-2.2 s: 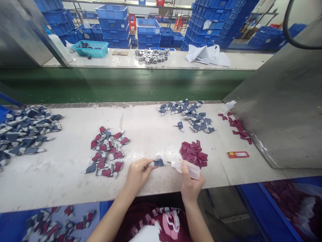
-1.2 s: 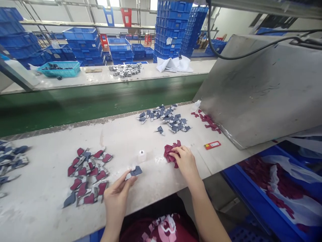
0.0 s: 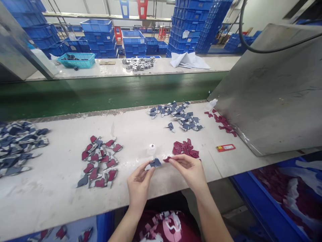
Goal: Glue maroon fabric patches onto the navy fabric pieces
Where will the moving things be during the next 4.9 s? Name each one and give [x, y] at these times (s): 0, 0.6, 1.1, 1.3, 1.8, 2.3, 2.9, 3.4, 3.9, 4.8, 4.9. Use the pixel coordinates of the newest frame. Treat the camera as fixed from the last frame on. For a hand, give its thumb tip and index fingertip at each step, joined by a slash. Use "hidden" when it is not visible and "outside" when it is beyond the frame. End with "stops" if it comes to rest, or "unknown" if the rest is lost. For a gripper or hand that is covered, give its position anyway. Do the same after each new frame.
navy and white piece: [154, 163] [154, 164] [155, 165] [158, 169] [158, 172] [159, 173] [160, 171] [158, 167] [158, 176] stops
maroon fabric patch: [168, 159] [155, 165] [156, 167] [159, 171] hidden hidden hidden [156, 171] [157, 174] stops
left hand: [154, 168]/[151, 161] [156, 170]/[151, 162] [157, 171]/[153, 164] [159, 173]/[154, 166] [164, 177]/[158, 168] [162, 179]/[158, 171] [160, 179]/[157, 172] [154, 176]/[157, 167] [153, 179]/[157, 168] [153, 179]/[157, 172] [152, 179]/[157, 172]
right hand: [169, 159]/[170, 159] [159, 165]/[159, 166] [161, 170]/[159, 171] [163, 170]/[164, 163] [165, 173]/[160, 168] [164, 173]/[160, 167] [163, 171]/[158, 165] [160, 166]/[155, 161] [159, 175]/[160, 176] [161, 175]/[160, 181] [161, 174]/[157, 180]

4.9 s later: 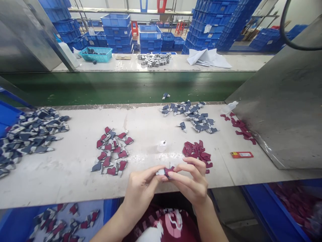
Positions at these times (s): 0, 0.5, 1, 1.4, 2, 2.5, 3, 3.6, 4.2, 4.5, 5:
translucent glue bottle: [162, 146] [162, 146] [162, 146] [162, 146] [162, 146] [162, 146] [186, 154] [192, 162] [186, 160] [187, 160] [190, 164]
navy and white piece: [167, 172] [168, 168] [166, 167] [164, 167] [129, 152] stops
maroon fabric patch: [169, 171] [169, 170] [167, 171] [165, 171] [129, 152] stops
navy and white piece: [166, 96] [166, 96] [166, 96] [166, 96] [166, 96] [166, 96] [132, 92] [162, 156] stops
left hand: [163, 174]/[168, 168] [162, 172]/[167, 164] [164, 170]/[165, 162] [163, 171]/[163, 164] [129, 150]/[130, 147] [125, 101]/[121, 95] [131, 96]/[128, 95] [160, 159]/[162, 155] stops
right hand: [172, 171]/[168, 175] [168, 175]/[175, 156] [171, 173]/[169, 161] [170, 171]/[168, 161] [178, 160]/[174, 152] [158, 164]/[155, 154] [170, 163]/[175, 153] [182, 160]/[180, 159] [179, 158]/[177, 157] [180, 157]/[178, 157] [184, 160]/[181, 160]

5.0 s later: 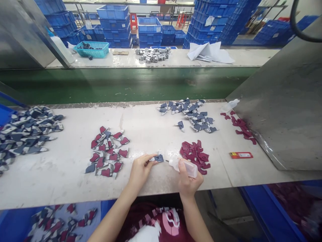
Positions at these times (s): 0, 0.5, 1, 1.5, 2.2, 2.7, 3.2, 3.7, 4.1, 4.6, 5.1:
translucent glue bottle: [185, 167] [185, 166] [186, 167] [180, 165] [178, 163] [181, 163] [182, 155] [168, 153] [163, 158] stops
navy and white piece: hidden hidden [205, 91] [205, 91] [205, 91] [205, 91] [205, 91] [205, 91] [205, 91] [192, 97] [180, 125]
left hand: [155, 161]/[159, 156] [155, 161]/[158, 156] [155, 161]/[159, 156] [155, 161]/[160, 156] [156, 162]/[160, 156] [156, 162]/[160, 157] [154, 164]/[157, 157] [161, 96]/[162, 95] [179, 93]/[192, 90] [184, 101]/[187, 100] [154, 160]/[154, 150]
right hand: [180, 161]/[178, 161] [180, 160]/[178, 160] [181, 161]/[179, 162] [176, 160]/[174, 160] [173, 158]/[171, 157] [176, 157]/[174, 160] [178, 154]/[187, 153] [157, 157]/[162, 141] [195, 150]/[193, 143] [199, 148]/[196, 146] [199, 149]/[194, 147]

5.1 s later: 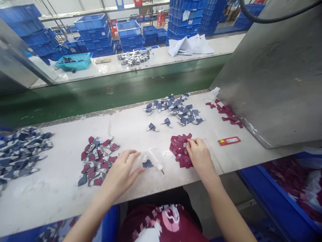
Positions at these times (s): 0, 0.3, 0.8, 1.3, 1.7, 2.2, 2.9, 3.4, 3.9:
navy and white piece: [147, 164] [144, 164] [154, 158] [153, 159] [152, 166] [150, 168] [144, 171] [146, 164] [145, 165]
maroon fabric patch: hidden [192, 143] [154, 163] [151, 163] [150, 171] hidden hidden hidden [144, 164]
left hand: [143, 162]/[143, 152] [140, 166]/[142, 163] [153, 165]/[152, 156] [155, 166]/[153, 158] [155, 169]/[143, 156] [155, 172]/[142, 158] [150, 174]/[137, 164] [150, 169]/[143, 158] [147, 169]/[149, 159]
right hand: [188, 143]/[184, 142] [195, 141]/[191, 141] [160, 162]/[161, 161] [160, 163]/[157, 162] [160, 166]/[155, 160] [158, 167]/[154, 161] [154, 167]/[149, 163] [153, 163]/[151, 157] [154, 165]/[154, 159]

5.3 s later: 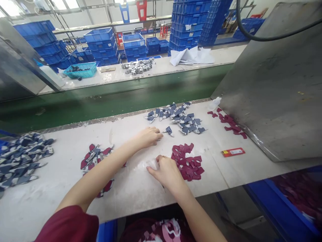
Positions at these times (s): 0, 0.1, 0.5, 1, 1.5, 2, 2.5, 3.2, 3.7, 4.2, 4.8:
translucent glue bottle: [154, 167] [154, 167] [192, 178] [189, 183] [195, 181] [184, 177] [176, 175] [180, 179] [181, 179] [172, 178] [170, 178]
navy and white piece: [158, 138] [158, 137] [151, 159] [149, 175] [150, 184] [152, 171] stops
left hand: [154, 141]/[160, 139] [156, 139]/[160, 139] [153, 160]/[151, 158] [147, 177]/[147, 175] [149, 184]/[145, 184] [149, 174]/[151, 171] [149, 175]/[151, 171] stops

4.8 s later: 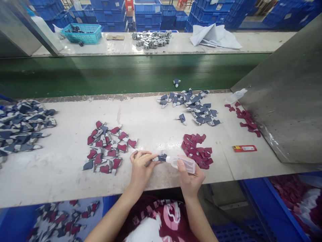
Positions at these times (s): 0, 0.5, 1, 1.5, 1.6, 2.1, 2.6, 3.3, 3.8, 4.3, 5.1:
translucent glue bottle: [182, 164] [187, 165] [207, 158] [166, 141] stops
navy and white piece: [162, 158] [162, 158] [160, 156] [156, 156] [156, 156] [156, 156] [157, 157] [164, 160] [164, 162] [167, 166] [170, 173]
navy and white piece: [177, 83] [177, 83] [177, 83] [177, 83] [156, 79] [167, 94] [162, 98] stops
maroon fabric patch: hidden hidden hidden hidden hidden hidden [199, 135] [172, 162] [166, 165] [169, 170] hidden
left hand: [157, 159]/[160, 157] [157, 160]/[159, 157] [156, 159]/[157, 153] [153, 88]/[151, 82] [154, 85]/[152, 80] [160, 99]/[160, 94] [156, 158]/[158, 154] [167, 167]/[165, 157] [168, 171]/[165, 159] [170, 174]/[167, 164] [172, 182]/[174, 174]
right hand: [178, 160]/[177, 159] [183, 160]/[181, 162] [203, 157]/[203, 157] [160, 146]/[163, 133] [164, 148]/[167, 133] [197, 140]/[192, 138] [199, 136]/[193, 138] [175, 163]/[173, 156] [169, 165]/[169, 165] [171, 169]/[170, 163] [175, 174]/[171, 169]

